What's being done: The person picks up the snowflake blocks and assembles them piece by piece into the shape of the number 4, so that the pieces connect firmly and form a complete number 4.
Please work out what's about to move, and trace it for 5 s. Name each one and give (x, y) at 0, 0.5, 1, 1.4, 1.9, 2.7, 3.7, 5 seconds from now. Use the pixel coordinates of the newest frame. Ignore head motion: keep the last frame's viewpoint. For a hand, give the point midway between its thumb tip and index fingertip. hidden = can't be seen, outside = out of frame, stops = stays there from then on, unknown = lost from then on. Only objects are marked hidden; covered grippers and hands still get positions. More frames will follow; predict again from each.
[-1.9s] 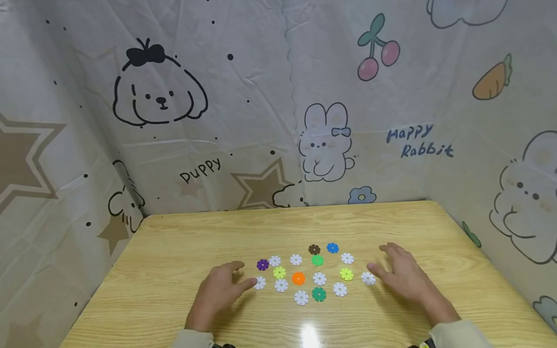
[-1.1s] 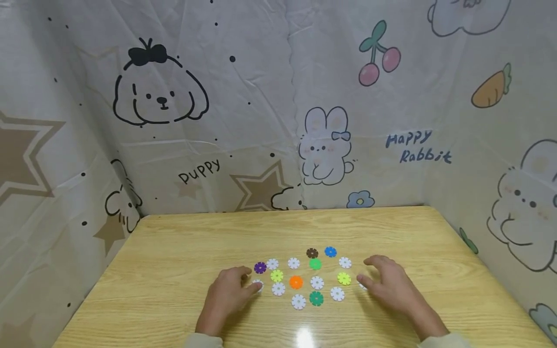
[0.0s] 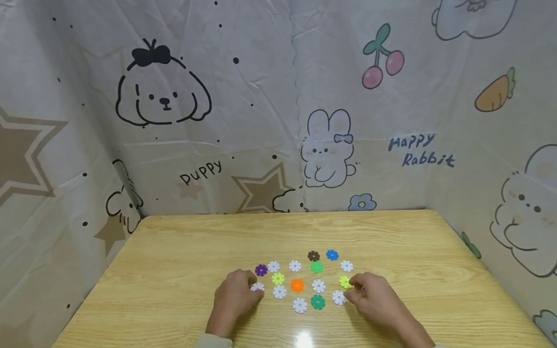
white snowflake block: (258, 288) (258, 288) (258, 288) (259, 288) (259, 287) (266, 288) (284, 290) (296, 293)
white snowflake block: (339, 297) (339, 297) (338, 297) (339, 297) (340, 298) (340, 298) (325, 290) (306, 292)
left hand: (261, 283) (261, 284) (262, 284) (262, 284) (263, 284) (268, 286) (287, 290) (297, 292)
right hand: (343, 286) (337, 293) (336, 294) (336, 294) (338, 295) (338, 297) (322, 289) (308, 291)

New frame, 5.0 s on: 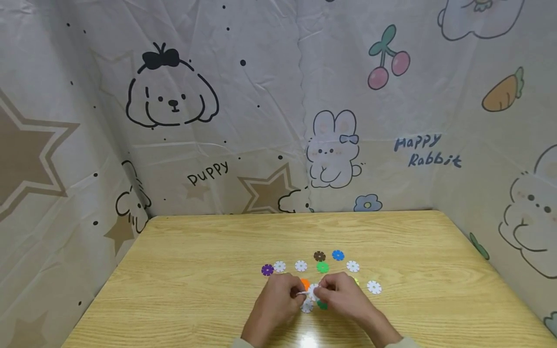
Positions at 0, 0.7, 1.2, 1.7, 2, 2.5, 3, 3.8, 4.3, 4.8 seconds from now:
white snowflake block: (303, 293) (305, 292) (306, 292) (304, 294) (301, 293) (295, 293) (287, 293) stops
white snowflake block: (312, 292) (315, 291) (314, 291) (312, 293) (310, 292) (303, 292) (296, 292) stops
left hand: (303, 291) (305, 290) (306, 290) (305, 293) (302, 293) (296, 294) (289, 295) stops
right hand: (314, 291) (316, 291) (315, 291) (316, 293) (316, 289) (319, 290) (321, 298) (323, 301) stops

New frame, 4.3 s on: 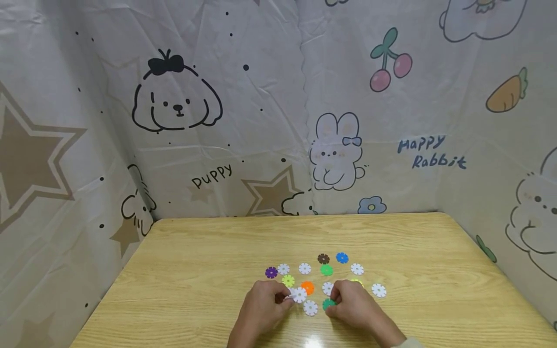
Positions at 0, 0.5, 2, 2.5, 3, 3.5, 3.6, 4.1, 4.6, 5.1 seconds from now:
white snowflake block: (298, 295) (299, 295) (306, 302) (307, 302) (308, 302) (307, 302) (307, 301) (308, 301) (307, 300) (303, 300)
dark green snowflake block: (329, 304) (330, 304) (323, 297) (319, 295) (319, 296) (318, 295) (318, 295) (318, 294) (318, 294) (311, 298)
left hand: (293, 298) (293, 298) (299, 303) (300, 303) (301, 303) (302, 303) (302, 303) (304, 303) (302, 300) (303, 296)
right hand: (328, 303) (330, 304) (321, 296) (317, 294) (317, 294) (316, 294) (317, 294) (317, 294) (316, 296) (310, 299)

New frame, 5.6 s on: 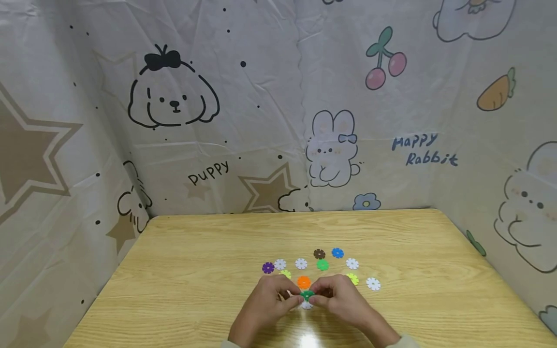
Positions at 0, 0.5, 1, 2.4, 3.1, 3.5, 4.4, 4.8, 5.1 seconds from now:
white snowflake block: (299, 298) (295, 294) (288, 292) (287, 290) (291, 292) (293, 293) hidden hidden hidden
dark green snowflake block: (307, 295) (302, 291) (295, 288) (293, 286) (298, 288) (300, 289) (302, 287) (301, 286) (298, 285)
white snowflake block: (306, 304) (306, 304) (306, 304) (309, 301) (313, 293) (315, 282) (312, 282) (310, 280) (307, 279)
left hand: (303, 294) (297, 291) (292, 289) (290, 287) (293, 289) (296, 291) (298, 288) (297, 286) (294, 284)
right hand: (306, 296) (305, 293) (306, 296) (309, 299) (316, 294) (317, 283) (313, 283) (311, 282) (309, 282)

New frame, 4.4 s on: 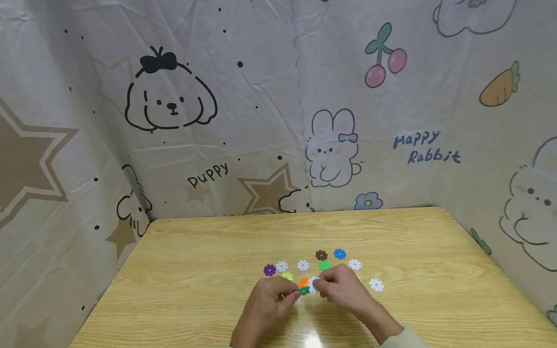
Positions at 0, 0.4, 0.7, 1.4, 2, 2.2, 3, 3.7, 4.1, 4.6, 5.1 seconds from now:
dark green snowflake block: (304, 290) (302, 289) (300, 288) (298, 286) (297, 285) (298, 287) (285, 283) (280, 280) stops
white snowflake block: (313, 285) (312, 283) (308, 282) (307, 281) (305, 281) (305, 282) (291, 279) (286, 275) stops
left hand: (299, 291) (298, 289) (296, 287) (294, 284) (292, 285) (292, 286) (287, 285) (283, 281) stops
right hand: (315, 286) (313, 284) (310, 284) (308, 283) (305, 282) (305, 283) (301, 274) (302, 276) (303, 279) (303, 283) (306, 284)

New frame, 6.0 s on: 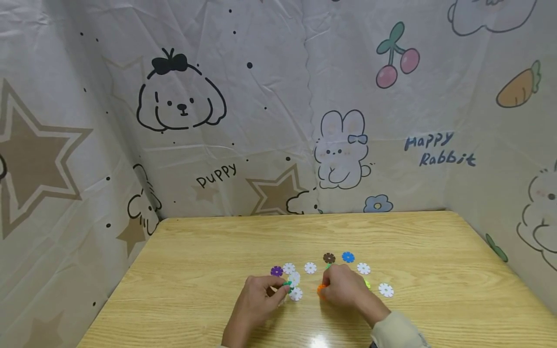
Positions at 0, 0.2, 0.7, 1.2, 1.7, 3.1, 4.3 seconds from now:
dark green snowflake block: (288, 284) (289, 286) (294, 293) (296, 295) (296, 295) (294, 297) (294, 301)
white snowflake block: (293, 279) (294, 281) (300, 287) (302, 289) (302, 290) stops
orange snowflake block: (321, 288) (324, 289) (319, 281) (313, 280) (310, 282) (309, 282) (308, 288)
left hand: (290, 284) (290, 286) (294, 293) stops
right hand: (322, 289) (326, 290) (318, 281) (312, 280) (310, 280) (308, 281) (309, 289)

